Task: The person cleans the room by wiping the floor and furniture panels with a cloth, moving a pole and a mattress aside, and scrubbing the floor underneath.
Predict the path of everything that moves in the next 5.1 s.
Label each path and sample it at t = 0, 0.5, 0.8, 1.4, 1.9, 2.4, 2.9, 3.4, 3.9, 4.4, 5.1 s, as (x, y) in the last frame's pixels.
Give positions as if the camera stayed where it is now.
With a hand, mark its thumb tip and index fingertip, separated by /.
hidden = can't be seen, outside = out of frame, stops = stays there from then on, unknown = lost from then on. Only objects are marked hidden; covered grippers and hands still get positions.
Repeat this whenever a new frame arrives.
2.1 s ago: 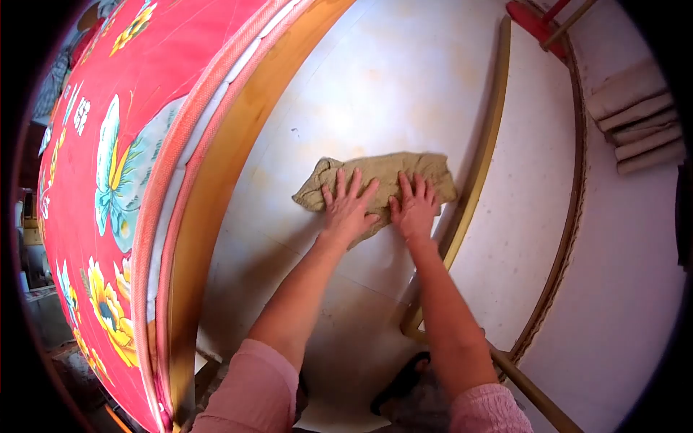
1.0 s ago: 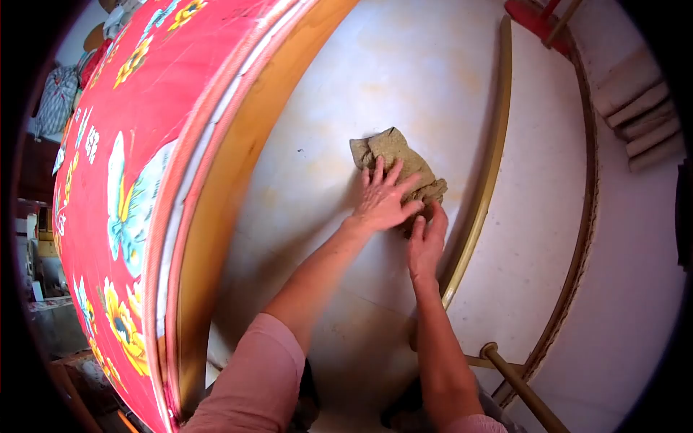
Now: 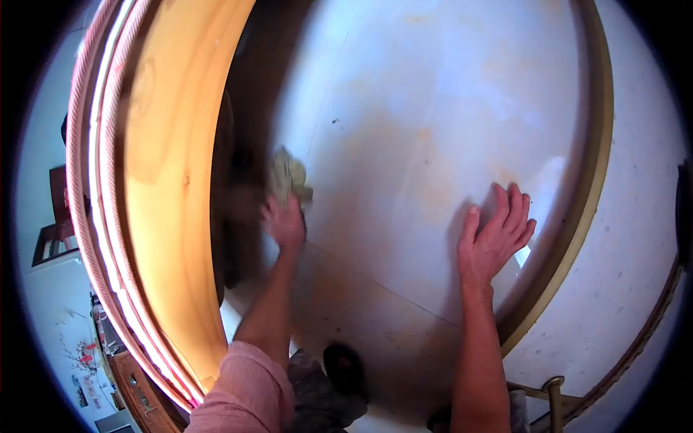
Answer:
olive-green cleaning cloth: (289, 180) (337, 93) (297, 199) (339, 278) (350, 237) (352, 146) (391, 284) (370, 249) (429, 136) (324, 227) (353, 301)
left hand: (291, 198)/(270, 198) (359, 114)/(334, 97) (307, 223)/(284, 210) (341, 304)/(331, 282) (354, 277)/(341, 258) (349, 182)/(338, 152) (383, 307)/(392, 291) (370, 275)/(374, 255) (434, 166)/(429, 123) (303, 247)/(280, 234) (338, 286)/(329, 282)
right hand: (474, 209)/(500, 188) (471, 208)/(501, 189) (469, 209)/(500, 190) (359, 281)/(362, 254) (366, 275)/(360, 248) (370, 164)/(363, 135) (411, 317)/(423, 297) (407, 295)/(417, 271) (431, 201)/(451, 166) (321, 263)/(310, 241) (364, 295)/(360, 279)

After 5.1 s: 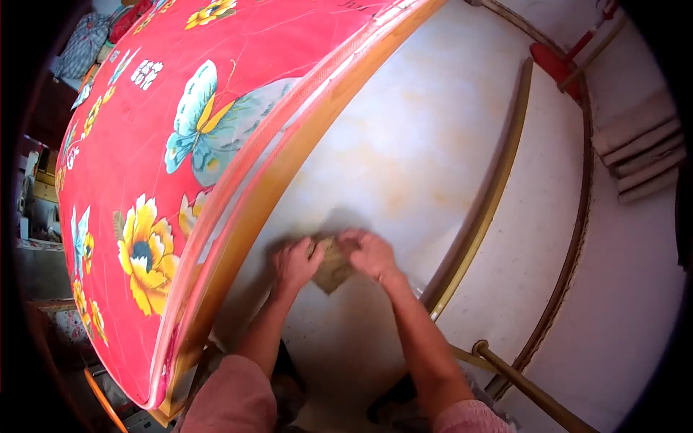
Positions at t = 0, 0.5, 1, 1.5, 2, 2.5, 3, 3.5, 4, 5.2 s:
olive-green cleaning cloth: (331, 260) (355, 229) (321, 339) (412, 249) (341, 349) (409, 215) (450, 191) (368, 288) (313, 316) (331, 319)
left hand: (320, 247)/(308, 247) (344, 236)/(347, 216) (310, 349)/(312, 333) (402, 262)/(412, 245) (322, 356)/(332, 344) (405, 264)/(407, 232) (448, 223)/(451, 200) (354, 310)/(361, 299) (234, 338)/(243, 318) (210, 356)/(202, 355)
right hand: (348, 249)/(342, 240) (374, 239)/(375, 221) (334, 339)/(327, 332) (429, 253)/(431, 231) (352, 351)/(344, 340) (426, 225)/(422, 201) (469, 189)/(476, 173) (380, 299)/(390, 284) (339, 333)/(345, 319) (345, 325)/(355, 319)

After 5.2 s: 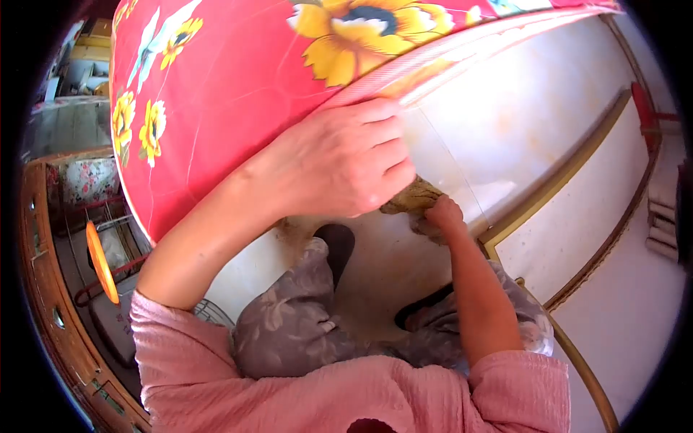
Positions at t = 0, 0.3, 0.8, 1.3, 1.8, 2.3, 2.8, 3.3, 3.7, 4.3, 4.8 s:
olive-green cleaning cloth: (416, 201) (410, 194) (403, 190) (400, 175) (374, 220) (442, 148) (419, 116) (338, 157) (332, 171) (323, 194) (317, 210)
left hand: (381, 175)/(379, 168) (396, 184)/(388, 165) (394, 179)/(400, 160) (433, 211)/(440, 203) (345, 229)/(362, 221) (418, 147)/(435, 140) (401, 120)/(409, 105) (320, 161)/(329, 150) (350, 143)/(357, 130) (337, 105)/(339, 92) (311, 212)/(304, 201)
right hand: (429, 211)/(437, 209) (425, 210)/(433, 208) (429, 210)/(433, 204) (428, 209)/(440, 204) (379, 247)/(389, 224) (446, 187)/(460, 170) (408, 156)/(419, 131) (348, 195)/(346, 182) (391, 174)/(392, 151) (347, 177)/(351, 164) (328, 214)/(321, 205)

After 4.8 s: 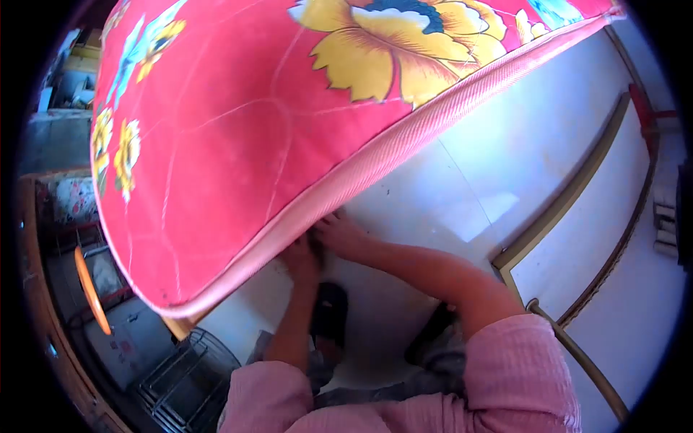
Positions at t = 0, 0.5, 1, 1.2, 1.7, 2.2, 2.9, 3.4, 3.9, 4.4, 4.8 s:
olive-green cleaning cloth: (315, 240) (348, 188) (358, 224) (375, 288) (427, 138) (379, 267) (478, 174) (341, 210) (462, 199) (438, 139) (296, 163)
left hand: (309, 242)/(300, 230) (304, 203)/(315, 186) (336, 248)/(346, 230) (347, 300)/(363, 289) (393, 154)/(413, 135) (355, 269)/(372, 265) (450, 164)/(469, 161) (318, 216)/(325, 200) (436, 188)/(455, 188) (416, 142)/(420, 123) (286, 175)/(277, 160)
right hand: (328, 244)/(319, 235) (384, 202)/(369, 183) (390, 240)/(376, 231) (406, 305)/(389, 296) (454, 153)/(437, 133) (402, 291)/(388, 273) (476, 214)/(486, 192) (355, 248)/(352, 228) (463, 245)/(470, 231) (429, 174)/(436, 156) (304, 196)/(306, 179)

